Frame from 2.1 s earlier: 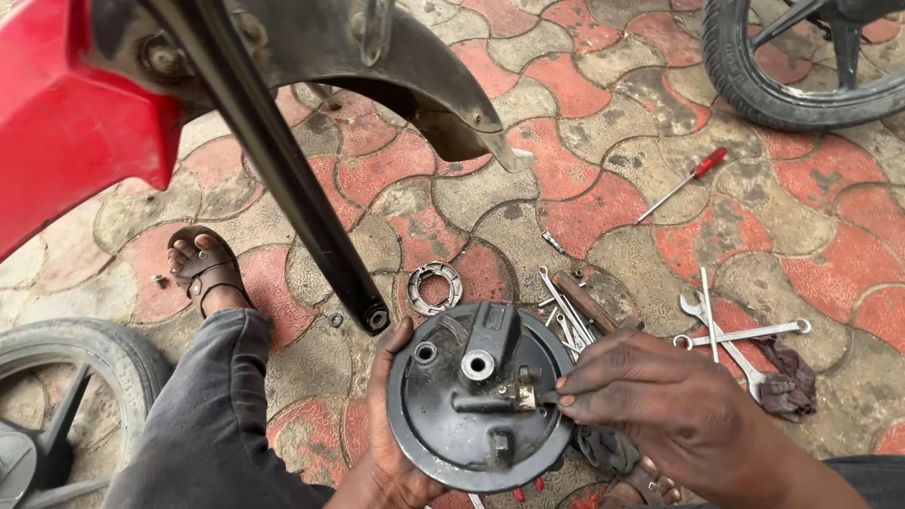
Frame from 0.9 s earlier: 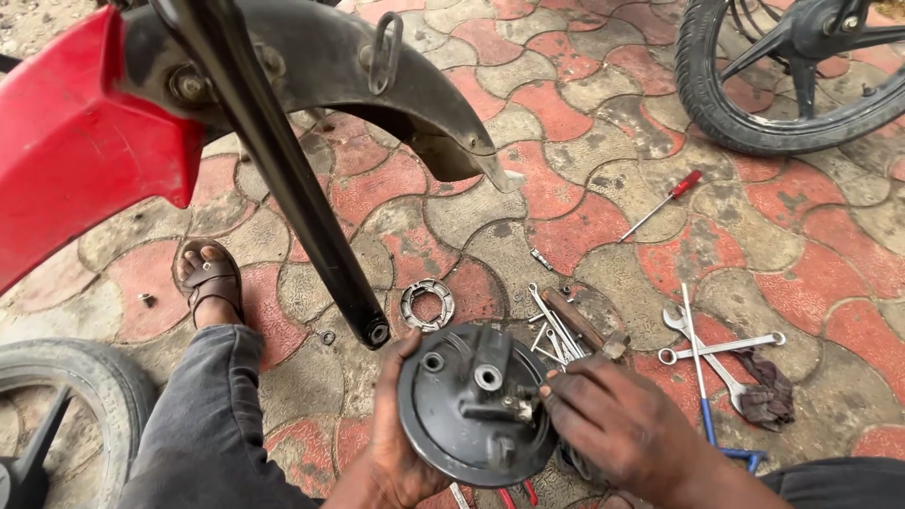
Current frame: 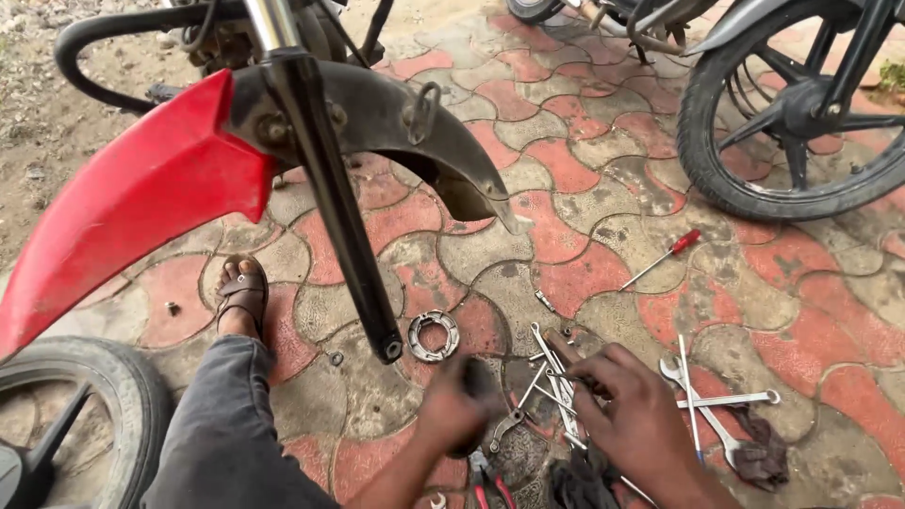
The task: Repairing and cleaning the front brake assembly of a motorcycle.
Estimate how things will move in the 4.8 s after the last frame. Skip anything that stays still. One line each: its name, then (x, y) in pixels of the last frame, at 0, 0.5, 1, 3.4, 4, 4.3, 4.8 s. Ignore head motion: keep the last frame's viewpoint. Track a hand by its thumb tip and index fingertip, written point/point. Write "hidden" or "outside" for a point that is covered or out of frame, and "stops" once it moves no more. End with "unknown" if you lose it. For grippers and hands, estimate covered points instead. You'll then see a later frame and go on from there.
round black drum brake panel: (478, 403) (427, 442) (441, 442) hidden (481, 387) (500, 387) (504, 401)
dark grey cleaning rag: (583, 481) (583, 481) (583, 481) (536, 335) (505, 455) (503, 382) (507, 400)
left hand: (493, 400)/(467, 360) (437, 399)/(432, 412) (467, 426)/(451, 405) unknown
right hand: (575, 392)/(575, 373) (595, 415)/(596, 386) (567, 431)/(560, 416) (516, 385)/(519, 342) (491, 438)/(489, 414) (500, 389)/(508, 365) (505, 409)/(504, 386)

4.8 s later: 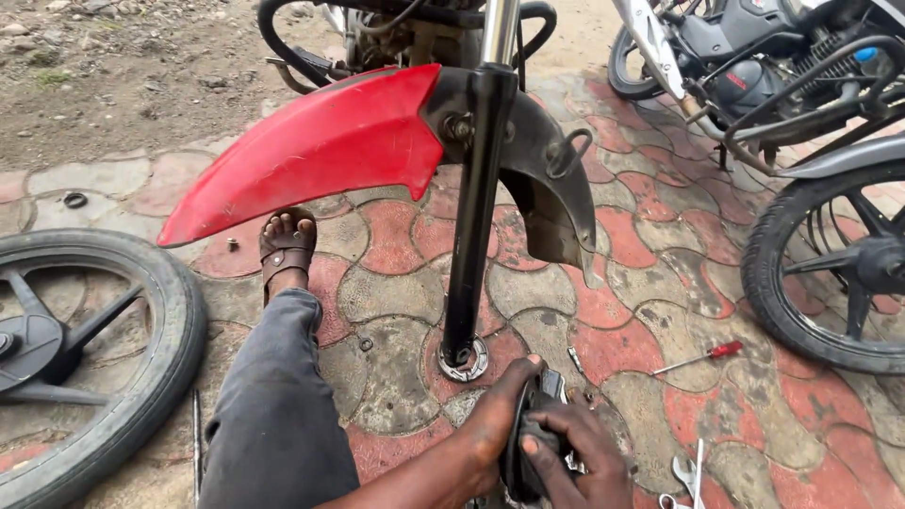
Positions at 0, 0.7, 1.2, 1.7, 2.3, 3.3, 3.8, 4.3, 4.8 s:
round black drum brake panel: (529, 431) (539, 447) (527, 439) (530, 461) (528, 468) (525, 465) (530, 466) (528, 491) (517, 487)
dark grey cleaning rag: (544, 431) (560, 444) (543, 440) (546, 463) (568, 449) (559, 456) (570, 423) (571, 456) (538, 465)
left hand: (530, 359)/(553, 406) (538, 378)/(570, 413) (524, 369)/(550, 395) (532, 379)/(558, 420) (543, 387)/(553, 420) (540, 395)/(562, 441) (545, 388)/(570, 430) (547, 403)/(574, 449) (537, 403)/(559, 445)
right hand: (531, 439)/(536, 417) (542, 437)/(547, 420) (535, 441)/(539, 425) (537, 445)/(542, 432) (564, 448)/(568, 424) (543, 457)/(566, 447) (550, 448)/(560, 431) (552, 443)/(559, 424) (544, 456)/(543, 427)

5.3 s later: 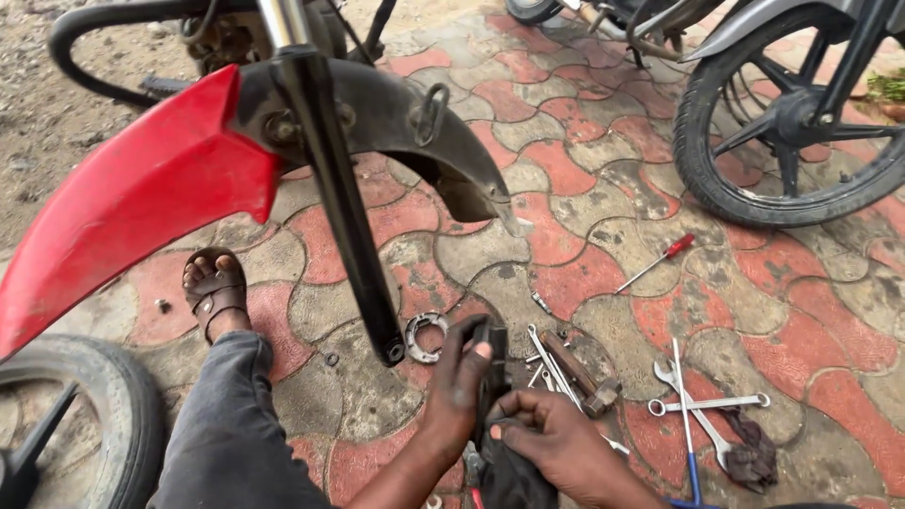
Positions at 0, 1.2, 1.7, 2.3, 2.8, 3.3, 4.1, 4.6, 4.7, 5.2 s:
round black drum brake panel: (491, 382) (475, 352) (521, 397) (523, 417) (517, 426) (519, 427) (509, 429) (511, 417) (517, 427) (509, 407)
dark grey cleaning rag: (512, 467) (579, 350) (613, 383) (556, 355) (546, 360) (541, 361) (538, 350) (560, 391) (546, 364) (534, 364)
left hand: (481, 344)/(484, 324) (435, 303)/(480, 309) (502, 337)/(535, 341) (513, 350)/(550, 367) (512, 350)/(544, 374) (511, 349)/(546, 378) (504, 357)/(527, 369) (501, 351)/(535, 381) (506, 352)/(544, 384) (510, 348)/(524, 343)
right hand: (503, 429)/(499, 418) (585, 385)/(584, 335) (601, 379)/(612, 370) (531, 389)/(540, 374) (534, 398)/(532, 374) (530, 388)/(535, 359) (523, 403)/(523, 379) (550, 386)/(551, 374) (525, 392)/(532, 374) (535, 366)/(544, 338)

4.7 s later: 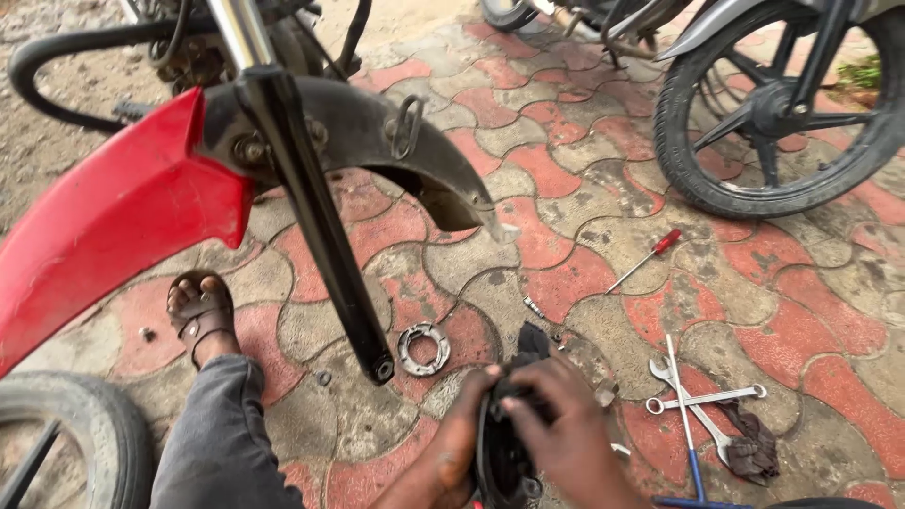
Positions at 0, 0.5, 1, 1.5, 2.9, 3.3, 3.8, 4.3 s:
round black drum brake panel: (503, 441) (495, 421) (504, 436) (515, 440) (506, 432) (518, 441) (479, 397) (484, 397)
dark grey cleaning rag: (529, 375) (518, 375) (526, 371) (547, 374) (565, 376) (554, 372) (556, 404) (572, 409)
left hand: (489, 364)/(530, 395) (492, 360)/(508, 354) (524, 385)/(529, 376) (517, 372)/(534, 379) (486, 385)/(525, 401) (505, 399)/(539, 388) (436, 346)/(495, 353) (438, 343)/(486, 346)
right hand: (510, 404)/(516, 386) (519, 377)/(526, 348) (531, 374)/(539, 370) (537, 401)/(539, 383) (585, 375)/(575, 368) (555, 395)/(552, 379) (541, 417)/(544, 400) (562, 377)/(551, 368)

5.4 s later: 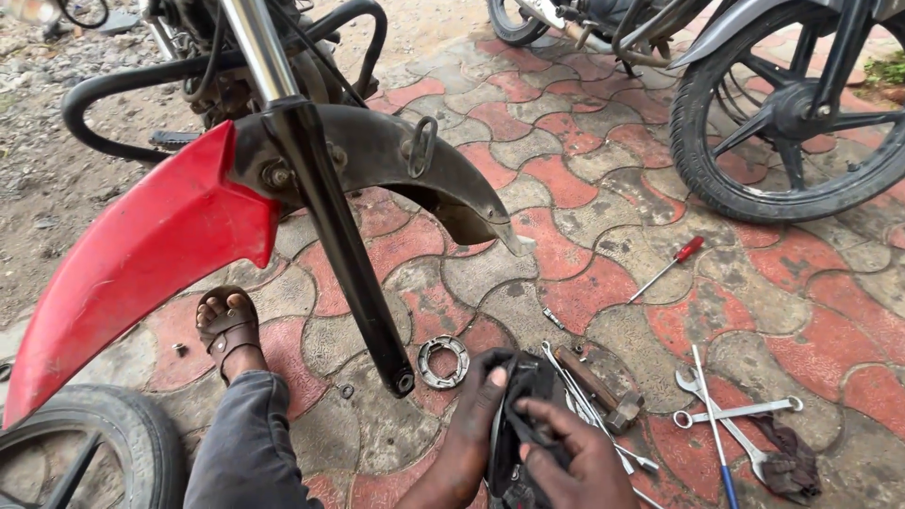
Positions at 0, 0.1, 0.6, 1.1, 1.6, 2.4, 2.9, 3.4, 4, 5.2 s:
round black drum brake panel: (512, 431) (514, 437) (514, 415) (511, 415) (522, 418) (519, 460) (534, 418) (494, 404) (476, 437) (490, 403)
dark grey cleaning rag: (537, 417) (539, 427) (543, 474) (540, 470) (550, 479) (539, 439) (563, 481) (567, 460) hidden (532, 433)
left hand: (488, 367)/(519, 364) (496, 377)/(511, 362) (532, 405)/(511, 358) (531, 406)/(508, 362) (537, 412)/(518, 368) (524, 395)/(533, 398) (556, 425)/(526, 369) (467, 349)/(501, 357) (478, 367)/(520, 369) (438, 358)/(484, 348)
right hand: (526, 453)/(521, 410) (530, 461)/(520, 416) (539, 432)/(530, 428) (538, 443)/(535, 434) (552, 427)/(539, 425) (536, 444)/(533, 430) (567, 435)/(552, 430) (561, 422)/(555, 411) (530, 428)/(525, 406) (509, 460)/(497, 424)

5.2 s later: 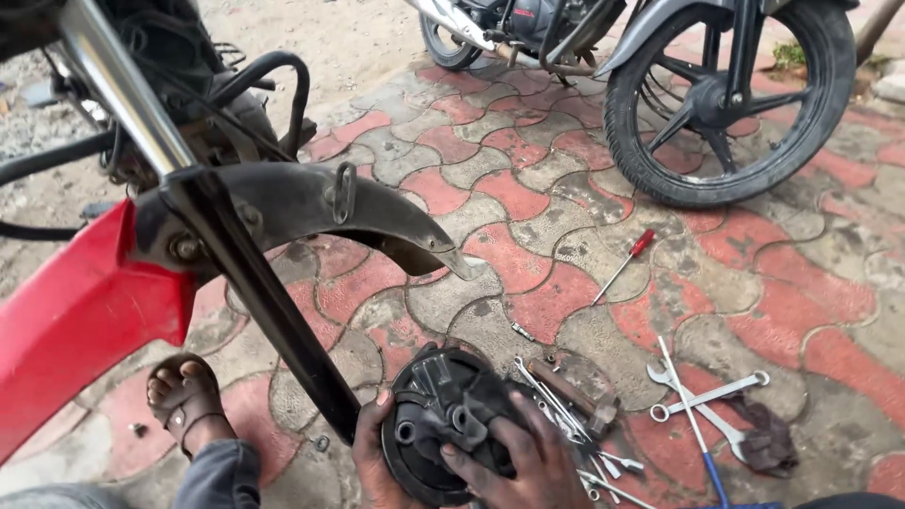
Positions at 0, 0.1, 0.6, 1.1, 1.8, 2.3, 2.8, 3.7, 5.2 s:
round black drum brake panel: (445, 427) (453, 430) (447, 439) (475, 461) (473, 465) (473, 462) (472, 464) (451, 455) (461, 413)
dark grey cleaning rag: (492, 450) (493, 455) (545, 424) (527, 412) (529, 448) (535, 453) (542, 477) (542, 414) (521, 427)
left hand: (384, 391)/(434, 371) (388, 394)/(443, 373) (384, 397)/(443, 380) (425, 405)/(477, 399) (423, 403)/(479, 398) (428, 405)/(479, 391) (427, 407)/(475, 396) (429, 407)/(464, 390) (432, 385)/(470, 373)
right hand: (474, 482)/(454, 449) (480, 484)/(461, 459) (545, 401)/(542, 387) (517, 418)/(522, 377) (519, 439)/(516, 408) (509, 423)/(515, 407) (510, 435)/(512, 416) (497, 443)/(495, 423) (488, 472)/(489, 453)

